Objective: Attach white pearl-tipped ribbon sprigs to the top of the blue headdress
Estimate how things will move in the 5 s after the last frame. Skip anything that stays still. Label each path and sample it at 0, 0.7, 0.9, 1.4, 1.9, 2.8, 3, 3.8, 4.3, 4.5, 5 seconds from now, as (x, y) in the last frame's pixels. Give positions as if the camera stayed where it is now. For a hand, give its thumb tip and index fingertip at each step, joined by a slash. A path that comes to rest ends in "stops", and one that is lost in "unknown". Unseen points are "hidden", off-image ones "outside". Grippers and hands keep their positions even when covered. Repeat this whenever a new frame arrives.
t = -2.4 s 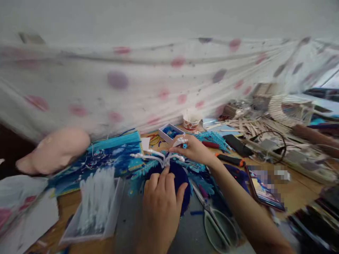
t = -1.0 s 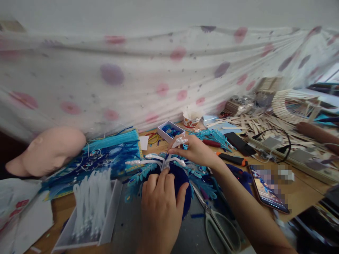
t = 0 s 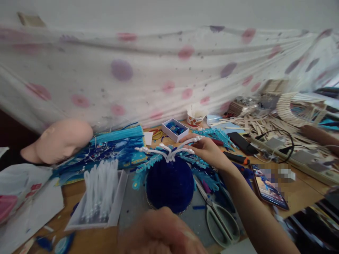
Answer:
right hand: (182, 147)/(179, 144) (180, 147)/(178, 145) (188, 147)/(185, 142) (185, 148)/(180, 145) (185, 148)/(181, 146) (180, 156)/(178, 153) (183, 152)/(177, 151) (185, 155)/(184, 152) (181, 153)/(181, 152) (181, 150)/(179, 145) (182, 152)/(183, 152)

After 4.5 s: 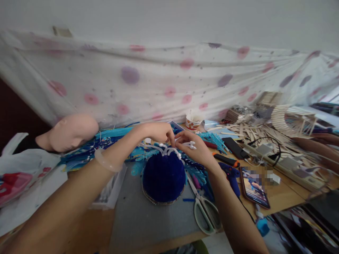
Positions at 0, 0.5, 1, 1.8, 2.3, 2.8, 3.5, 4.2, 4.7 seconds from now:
left hand: (162, 141)/(173, 148) (158, 138)/(174, 143) (158, 137)/(173, 143) (159, 137)/(172, 144) (160, 138)/(172, 144) (162, 140)/(172, 146) (155, 116)/(158, 118) (109, 180)/(92, 152) unknown
right hand: (175, 144)/(174, 140) (175, 146)/(177, 147) (170, 145)/(174, 146) (169, 144)/(170, 146) (172, 145)/(172, 145) (172, 144)/(172, 144) (187, 141)/(186, 137) (196, 152)/(193, 149) (191, 152)/(190, 148)

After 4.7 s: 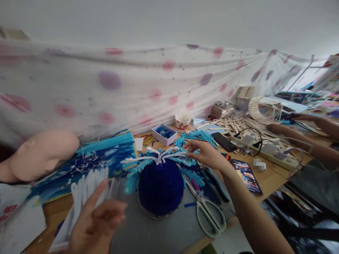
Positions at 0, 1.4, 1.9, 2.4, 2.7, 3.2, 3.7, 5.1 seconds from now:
right hand: (185, 155)/(184, 150) (178, 161)/(176, 161) (181, 151)/(181, 151) (168, 142)/(174, 145) (169, 143)/(173, 146) (177, 147)/(176, 150) (178, 147)/(174, 151) (163, 142)/(168, 148)

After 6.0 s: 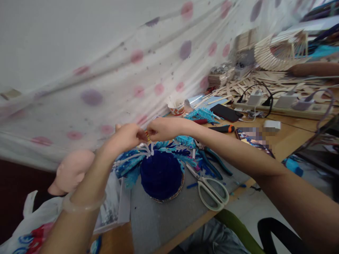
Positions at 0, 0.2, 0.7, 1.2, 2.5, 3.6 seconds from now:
right hand: (153, 138)/(155, 142) (153, 140)/(149, 144) (153, 139)/(148, 143) (152, 139)/(148, 143) (143, 137)/(148, 140) (150, 134)/(142, 127)

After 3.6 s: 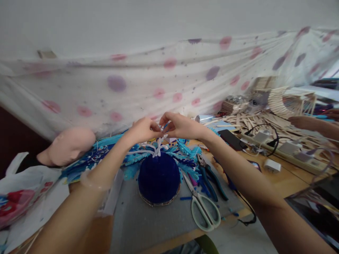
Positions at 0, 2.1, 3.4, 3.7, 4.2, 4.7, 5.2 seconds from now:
right hand: (166, 136)/(161, 126) (163, 148)/(162, 146) (161, 148)/(161, 145) (162, 149)/(162, 149) (160, 149)/(163, 151) (162, 144)/(164, 147) (160, 146)/(161, 147)

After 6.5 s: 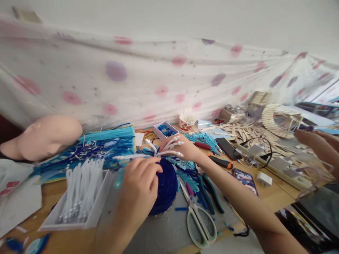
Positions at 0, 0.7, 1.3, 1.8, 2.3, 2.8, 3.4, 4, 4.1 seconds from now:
left hand: (153, 168)/(162, 173) (159, 168)/(159, 160) (158, 164)/(156, 160) (160, 163)/(157, 159) (161, 164)/(158, 158) (160, 166)/(159, 161) (147, 173)/(148, 179) (137, 179)/(138, 188) (130, 178)/(133, 191)
right hand: (159, 153)/(160, 154) (161, 151)/(161, 154) (160, 152)/(159, 152) (160, 151)/(158, 151) (161, 151)/(159, 151) (161, 150)/(158, 153) (168, 153)/(162, 148) (176, 155)/(170, 142) (177, 155)/(172, 140)

